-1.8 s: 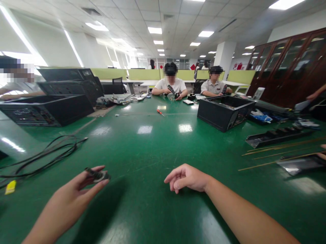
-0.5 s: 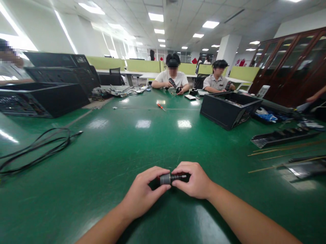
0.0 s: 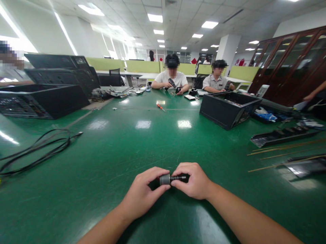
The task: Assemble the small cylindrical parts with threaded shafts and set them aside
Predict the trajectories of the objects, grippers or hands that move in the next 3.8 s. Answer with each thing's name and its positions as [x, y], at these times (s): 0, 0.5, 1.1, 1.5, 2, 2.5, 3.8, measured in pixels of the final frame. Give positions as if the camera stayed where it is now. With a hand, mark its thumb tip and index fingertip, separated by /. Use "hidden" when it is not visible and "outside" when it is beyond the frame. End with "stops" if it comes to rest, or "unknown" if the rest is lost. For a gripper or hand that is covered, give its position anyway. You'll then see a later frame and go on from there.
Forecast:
right hand: [172, 184]/[172, 181] [172, 183]/[172, 181] [173, 182]/[173, 180] [174, 182]/[173, 179] [174, 182]/[174, 179] [174, 181]/[175, 179] [176, 176]/[176, 177]

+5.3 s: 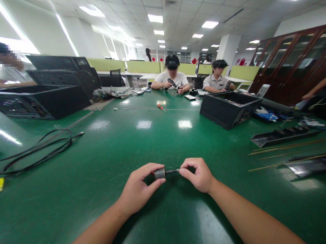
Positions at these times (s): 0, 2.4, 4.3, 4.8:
gray cylindrical part with shaft: hidden [13, 233] [13, 233] [81, 190]
left hand: [163, 179]/[164, 169] [140, 196]/[138, 174] unknown
right hand: [179, 170]/[182, 176] [177, 164]/[177, 173] [177, 172]/[173, 176] [177, 173]/[173, 177]

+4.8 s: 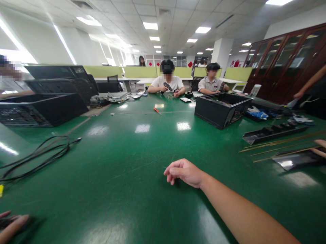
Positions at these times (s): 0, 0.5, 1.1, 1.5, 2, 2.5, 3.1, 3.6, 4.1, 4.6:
gray cylindrical part with shaft: [77, 190] [107, 172] [158, 176] [160, 177] stops
small coil spring: hidden [105, 167] [165, 171] [167, 174] stops
right hand: [169, 172]/[165, 176] [170, 175]/[164, 166] [174, 159]/[170, 163] [168, 184]/[166, 175] [166, 185]/[166, 181] [166, 185]/[167, 182] stops

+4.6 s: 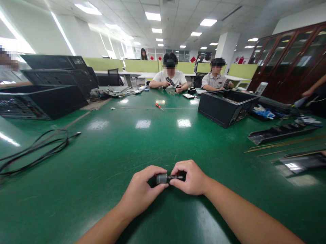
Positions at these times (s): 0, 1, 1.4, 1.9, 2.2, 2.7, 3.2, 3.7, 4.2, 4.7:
left hand: [165, 182]/[167, 175] [165, 182]/[167, 175] [164, 182]/[166, 174] [164, 181]/[165, 174] [163, 181]/[165, 174] [163, 180]/[165, 173] [163, 181]/[164, 173] [162, 180]/[163, 172] stops

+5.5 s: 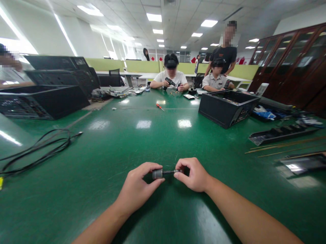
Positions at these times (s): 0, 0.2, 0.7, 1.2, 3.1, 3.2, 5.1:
small coil spring: [179, 171] [180, 170] [180, 170] [181, 170] [172, 183] [173, 187] hidden
left hand: [161, 178]/[162, 170] [161, 178]/[161, 169] [161, 178]/[161, 169] [160, 177]/[161, 168] [130, 213]/[132, 190] [164, 205]/[170, 183] unknown
right hand: [175, 176]/[178, 176] [175, 175]/[178, 175] [176, 175]/[178, 175] [177, 174]/[179, 174] [171, 191]/[170, 187] [173, 195]/[172, 190] [173, 186]/[168, 182]

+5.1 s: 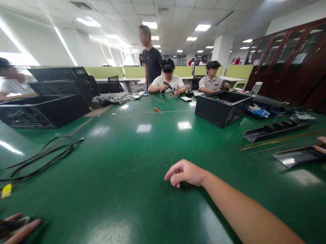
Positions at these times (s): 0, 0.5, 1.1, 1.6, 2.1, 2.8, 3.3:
gray cylindrical part with shaft: hidden [137, 168] [157, 176] [159, 178] stops
right hand: [169, 184]/[165, 181] [172, 180]/[168, 168] [170, 184]/[166, 169] [168, 186]/[166, 178] stops

